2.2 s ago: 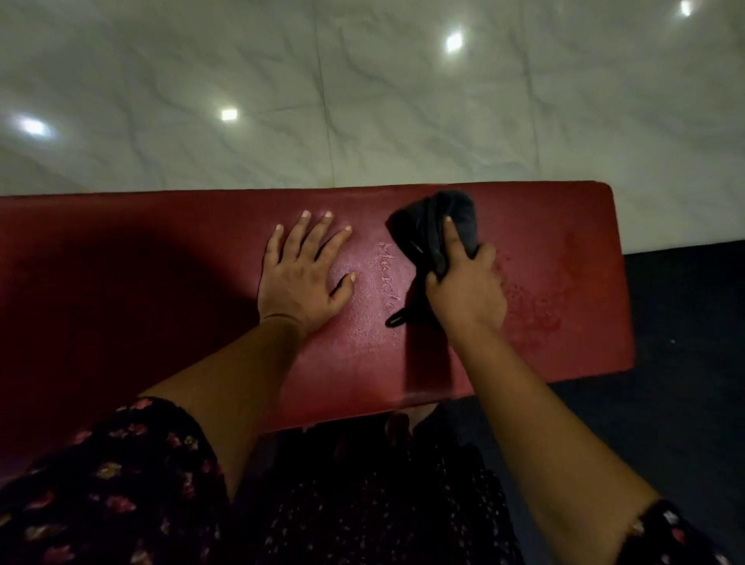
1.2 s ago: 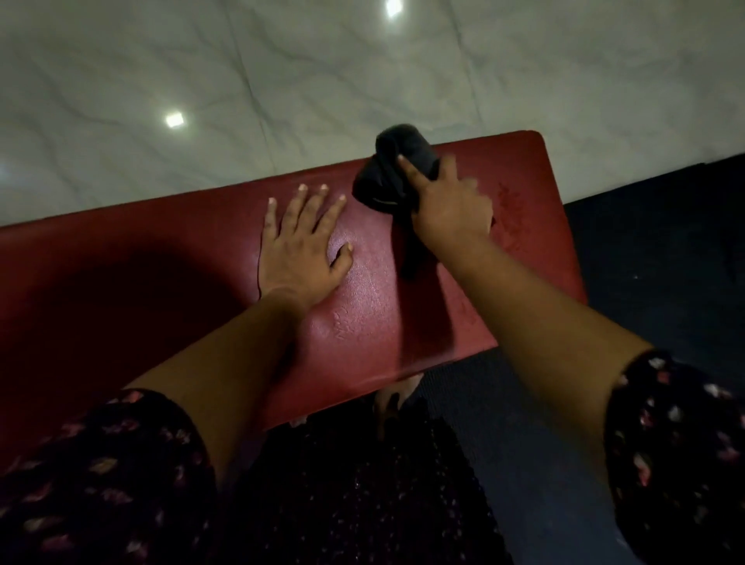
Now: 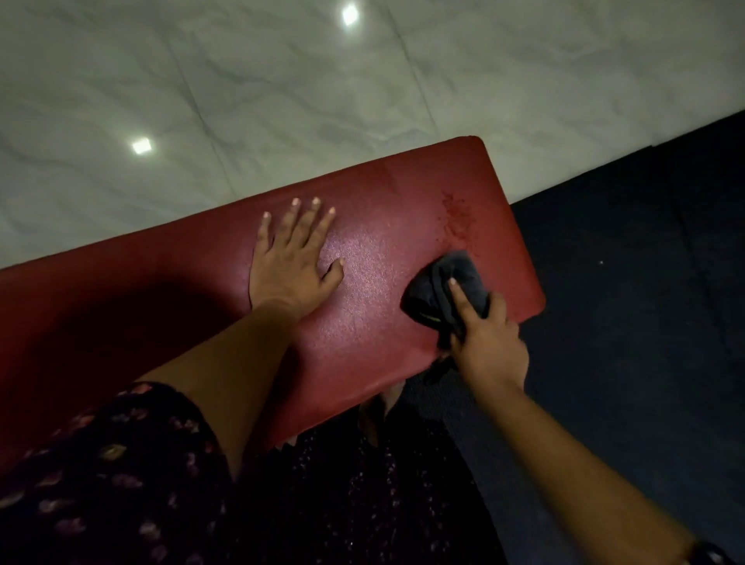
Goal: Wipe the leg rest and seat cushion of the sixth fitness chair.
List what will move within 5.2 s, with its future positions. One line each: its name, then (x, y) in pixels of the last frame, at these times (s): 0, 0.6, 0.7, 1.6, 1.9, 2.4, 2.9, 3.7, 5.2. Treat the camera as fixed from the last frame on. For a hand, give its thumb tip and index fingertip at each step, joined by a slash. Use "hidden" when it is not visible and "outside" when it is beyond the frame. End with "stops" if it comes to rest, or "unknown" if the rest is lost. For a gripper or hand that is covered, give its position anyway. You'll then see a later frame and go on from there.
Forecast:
dark grey and yellow towel: (442, 294) (423, 163) (440, 205) (460, 189) (463, 138) (503, 294) (516, 213) (507, 170) (556, 273)
left hand: (338, 255)/(325, 204) (337, 257)/(325, 208) (337, 256)/(325, 208) (391, 248)/(397, 201) stops
right hand: (448, 324)/(453, 271) (436, 211)/(438, 161) (447, 246)/(453, 193) (470, 212)/(469, 169) (470, 174)/(475, 130) (505, 338)/(521, 290) (518, 242)/(532, 199) (507, 193)/(514, 168) (538, 307)/(552, 277)

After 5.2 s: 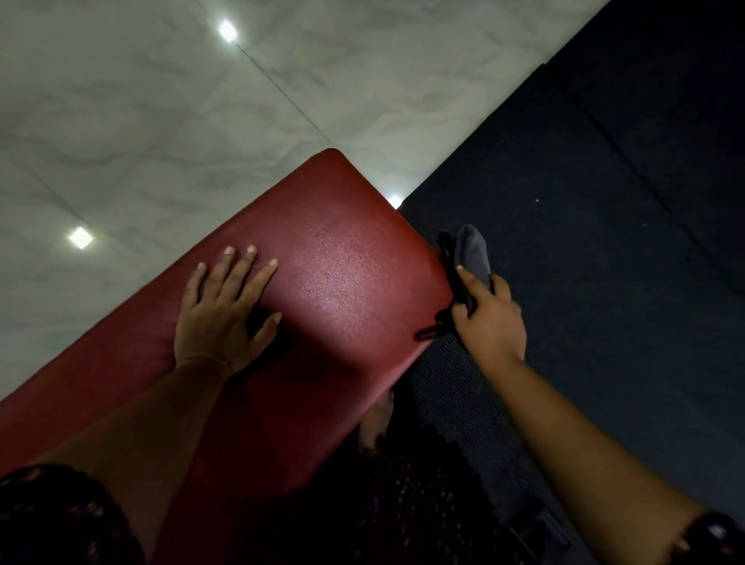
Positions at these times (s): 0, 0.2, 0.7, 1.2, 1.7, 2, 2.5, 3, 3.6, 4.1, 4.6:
dark grey and yellow towel: (464, 259) (462, 258) (469, 295) (437, 356) (370, 441) (375, 432) (327, 496) outside outside outside outside
left hand: (275, 307)/(265, 257) (276, 308)/(265, 255) (277, 311)/(269, 261) (276, 398)/(293, 341) (248, 472)/(260, 409) (238, 492)/(250, 425) (213, 525)/(223, 462) outside/(180, 514) outside outside outside
right hand: (458, 301)/(464, 264) (446, 312)/(450, 269) (439, 328)/(462, 290) (396, 382)/(430, 346) (322, 468)/(366, 420) (336, 450)/(376, 414) (275, 535)/(313, 482) outside/(246, 554) outside outside outside

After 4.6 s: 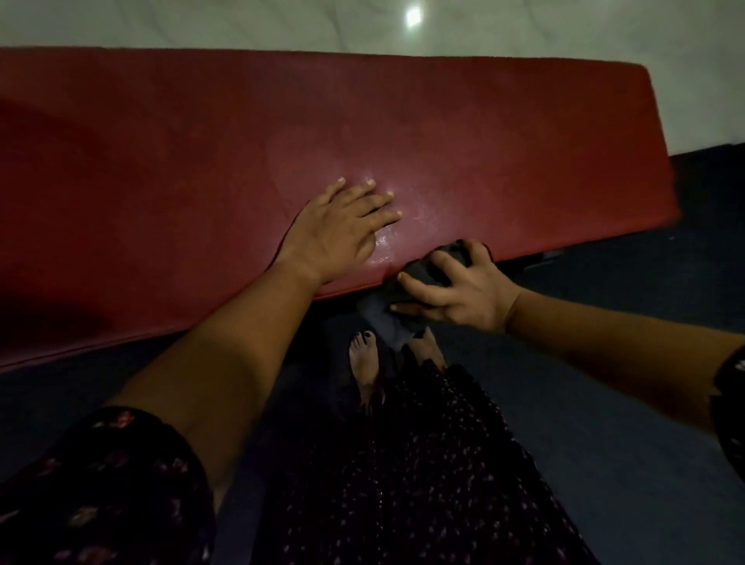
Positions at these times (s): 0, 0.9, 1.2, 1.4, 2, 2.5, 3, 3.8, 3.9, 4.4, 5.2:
dark grey and yellow towel: (407, 294) (340, 317) (287, 327) (248, 340) (229, 348) (102, 376) (82, 385) (212, 344) (213, 319) outside outside
left hand: (370, 231)/(392, 207) (264, 260)/(270, 212) (169, 267)/(161, 214) (163, 270)/(153, 219) (49, 275)/outside (16, 293)/outside (12, 289)/outside (19, 301)/outside (41, 304)/outside (95, 281)/(42, 338) (48, 238)/outside
right hand: (412, 299)/(388, 291) (363, 308)/(336, 315) (299, 320)/(272, 331) (281, 325)/(249, 334) (258, 339)/(220, 346) (138, 361)/(97, 364) (122, 373)/(86, 367) (262, 328)/(197, 331) (252, 310)/(194, 302) outside outside

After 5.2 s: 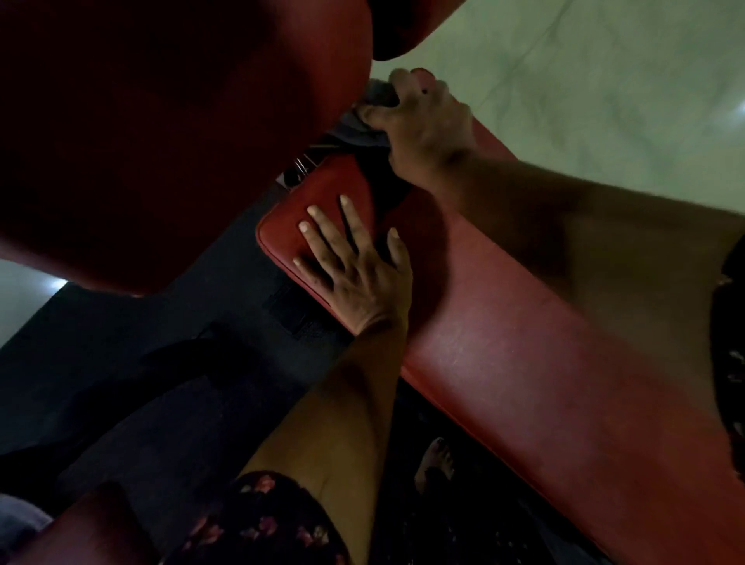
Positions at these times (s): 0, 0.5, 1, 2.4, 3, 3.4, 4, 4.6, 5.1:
dark grey and yellow towel: (363, 120) (393, 93) (461, 92) (557, 172) (556, 155) (577, 184) (631, 243) (660, 251) (686, 289)
left hand: (385, 231)/(335, 205) (397, 234)/(338, 203) (395, 238)/(339, 207) (465, 203)/(441, 151) (461, 207)/(443, 154) (461, 206)/(440, 156) (572, 239)/(567, 191) (586, 269)/(576, 225) (595, 294)/(592, 243)
right hand: (383, 155)/(349, 111) (422, 129)/(401, 81) (478, 123)/(475, 78) (568, 195)/(574, 175) (537, 186)/(550, 148) (587, 220)/(589, 199) (638, 261)/(626, 232) (662, 304)/(658, 255) (696, 338)/(682, 295)

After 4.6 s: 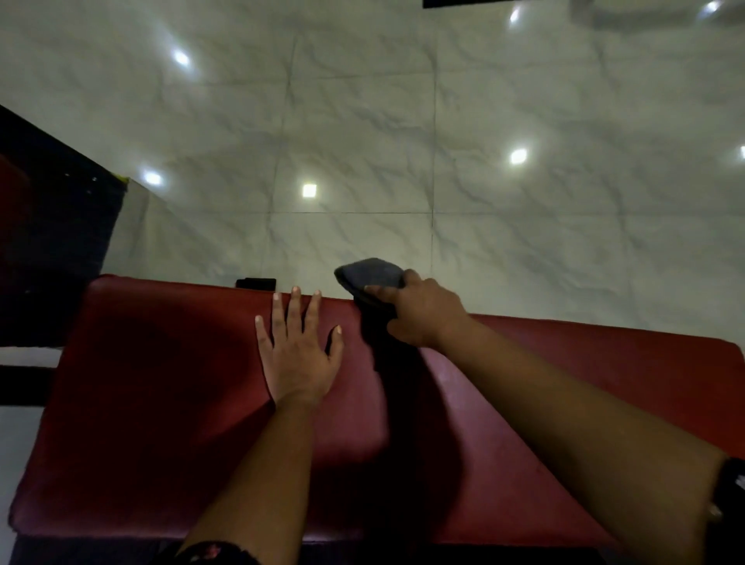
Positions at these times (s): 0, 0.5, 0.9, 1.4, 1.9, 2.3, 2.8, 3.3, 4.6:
dark grey and yellow towel: (369, 282) (411, 292) (433, 297) (483, 299) (567, 307) (592, 311) (600, 315) (638, 321) (732, 329)
left hand: (335, 328)/(311, 295) (355, 341)/(332, 299) (356, 342)/(332, 302) (434, 348)/(400, 307) (511, 354)/(497, 299) (556, 363)/(544, 309) (552, 369)/(533, 323) (544, 370)/(555, 325) (625, 388)/(608, 335)
right hand: (395, 321)/(374, 282) (439, 328)/(417, 294) (458, 344)/(436, 300) (527, 343)/(499, 301) (595, 346)/(570, 314) (630, 365)/(596, 328) (644, 365)/(614, 328) (672, 370)/(645, 325) outside/(736, 330)

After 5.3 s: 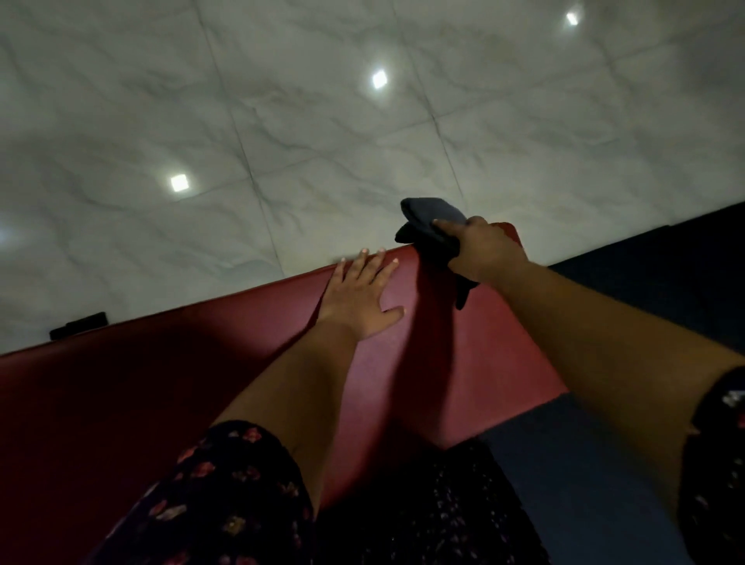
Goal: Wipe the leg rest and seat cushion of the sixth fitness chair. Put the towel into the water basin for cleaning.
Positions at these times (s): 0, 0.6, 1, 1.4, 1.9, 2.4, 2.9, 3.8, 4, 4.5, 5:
dark grey and yellow towel: (430, 227) (413, 258) (394, 309) hidden hidden hidden hidden outside outside outside outside
left hand: (400, 307)/(393, 255) (294, 323)/(304, 249) (58, 345)/(76, 187) unknown
right hand: (455, 263)/(435, 219) (440, 293)/(446, 239) (457, 344)/(504, 231) unknown

